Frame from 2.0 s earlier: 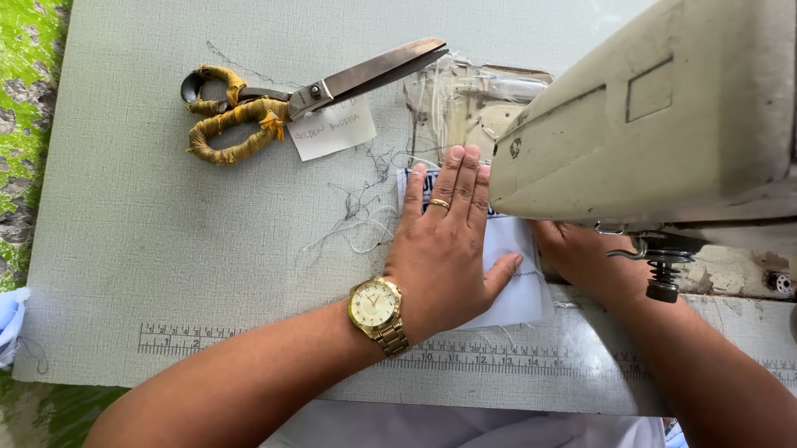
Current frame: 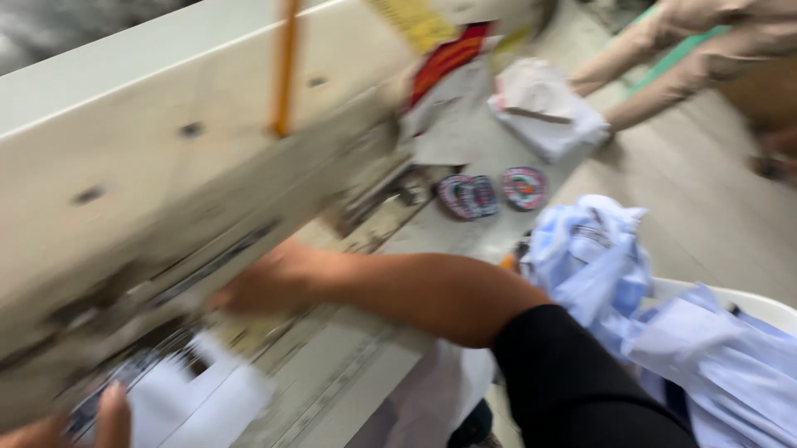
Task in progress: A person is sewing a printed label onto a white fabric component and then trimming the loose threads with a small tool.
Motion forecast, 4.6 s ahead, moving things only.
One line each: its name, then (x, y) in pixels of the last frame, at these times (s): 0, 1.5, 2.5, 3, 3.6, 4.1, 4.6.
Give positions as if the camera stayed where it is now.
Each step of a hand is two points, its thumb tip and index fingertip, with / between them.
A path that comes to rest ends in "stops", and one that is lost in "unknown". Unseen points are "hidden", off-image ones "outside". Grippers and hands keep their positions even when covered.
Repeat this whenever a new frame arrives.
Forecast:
white fabric piece with black-lettered label: (181, 401) (212, 368) (172, 391) (127, 431) stops
right hand: (318, 174)/(321, 190) (252, 241)/(268, 280) (275, 307)/(238, 318) (342, 230)/(312, 246) (334, 228)/(317, 255) (328, 226)/(310, 251) (324, 234)/(303, 260)

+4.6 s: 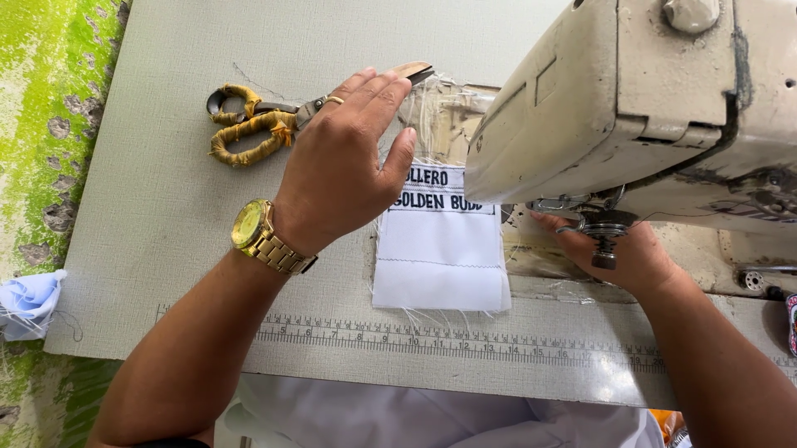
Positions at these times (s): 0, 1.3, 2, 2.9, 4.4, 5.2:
left hand: (408, 135)/(409, 81) (410, 141)/(409, 93) (399, 167)/(403, 177) (451, 221)/(441, 193) (435, 211)/(441, 184) (436, 212)/(442, 185)
right hand: (583, 218)/(544, 222) (584, 219)/(544, 222) (569, 236)/(543, 224) (555, 220)/(589, 223) (499, 236)/(510, 201) (500, 237)/(512, 202)

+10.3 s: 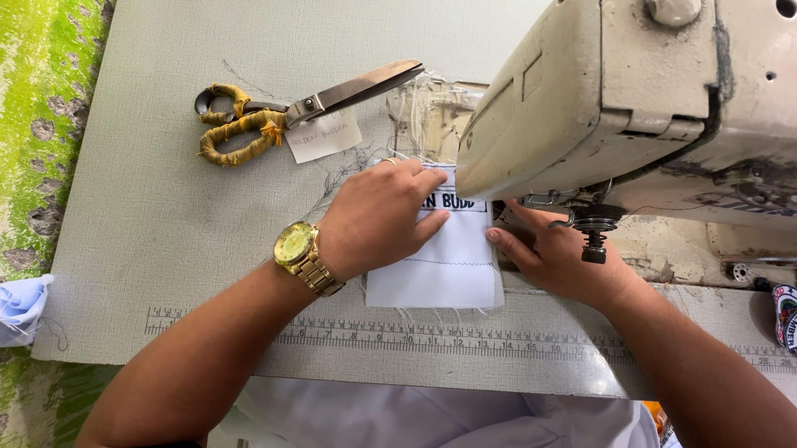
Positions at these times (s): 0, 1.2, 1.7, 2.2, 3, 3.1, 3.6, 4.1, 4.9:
white fabric piece with black-lettered label: (432, 234) (435, 237) (434, 236) (436, 233) (438, 230) (438, 230) (439, 227) (437, 226) (437, 219)
left hand: (442, 212)/(439, 175) (484, 248)/(458, 169) (483, 248)/(456, 166) (485, 244)/(458, 163) (487, 239)/(460, 162) (487, 240)/(459, 161) (486, 237)/(460, 158) (487, 234)/(459, 156) (486, 229)/(460, 150)
right hand: (499, 232)/(507, 197) (492, 238)/(509, 235) (491, 236)/(510, 238) (493, 233)/(516, 236) (497, 231)/(507, 223) (498, 230)/(511, 227) stops

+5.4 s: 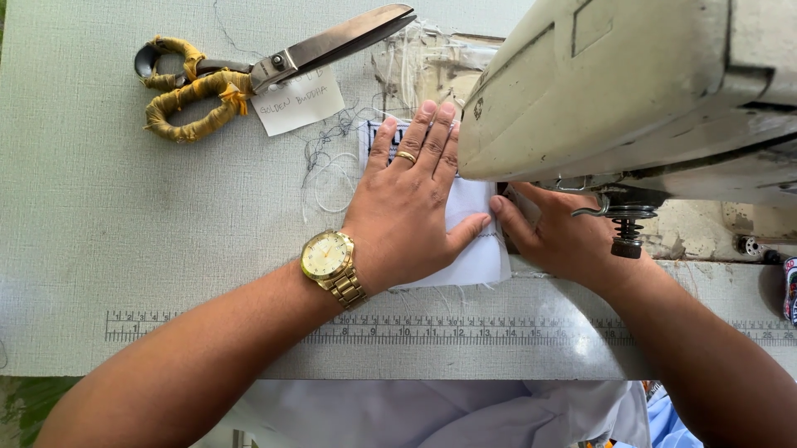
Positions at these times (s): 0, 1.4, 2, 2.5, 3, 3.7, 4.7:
right hand: (499, 206)/(503, 188) (503, 212)/(512, 206) (502, 211)/(525, 218) (503, 214)/(519, 213) (511, 217)/(498, 206) (496, 209)/(499, 194) (497, 215)/(505, 208)

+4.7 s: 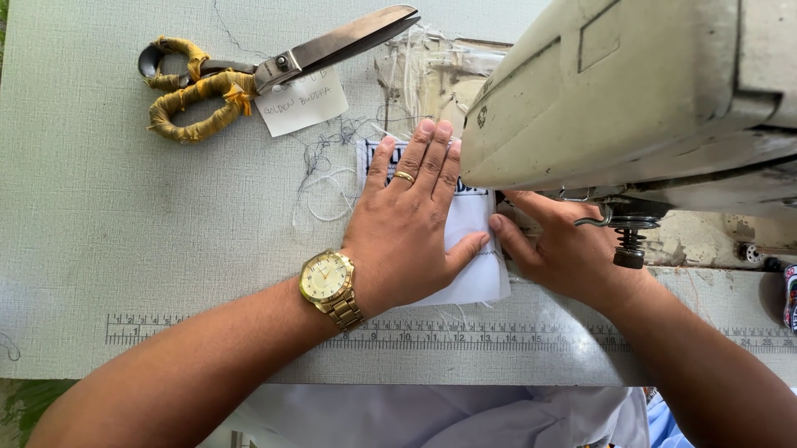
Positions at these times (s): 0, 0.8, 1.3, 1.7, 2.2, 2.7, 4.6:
white fabric piece with black-lettered label: (431, 223) (430, 215) (432, 213) (432, 214) (434, 221) (438, 221) (403, 320)
left hand: (489, 235)/(457, 141) (488, 228)/(458, 134) (489, 227)/(459, 133) (491, 228)/(460, 133) (493, 233)/(461, 140) (496, 232)/(464, 139) (439, 303)/(414, 214)
right hand: (499, 222)/(507, 215) (499, 215)/(509, 205) (502, 219)/(508, 195) (499, 217)/(511, 207) (501, 221)/(518, 223) (504, 220)/(516, 207) outside

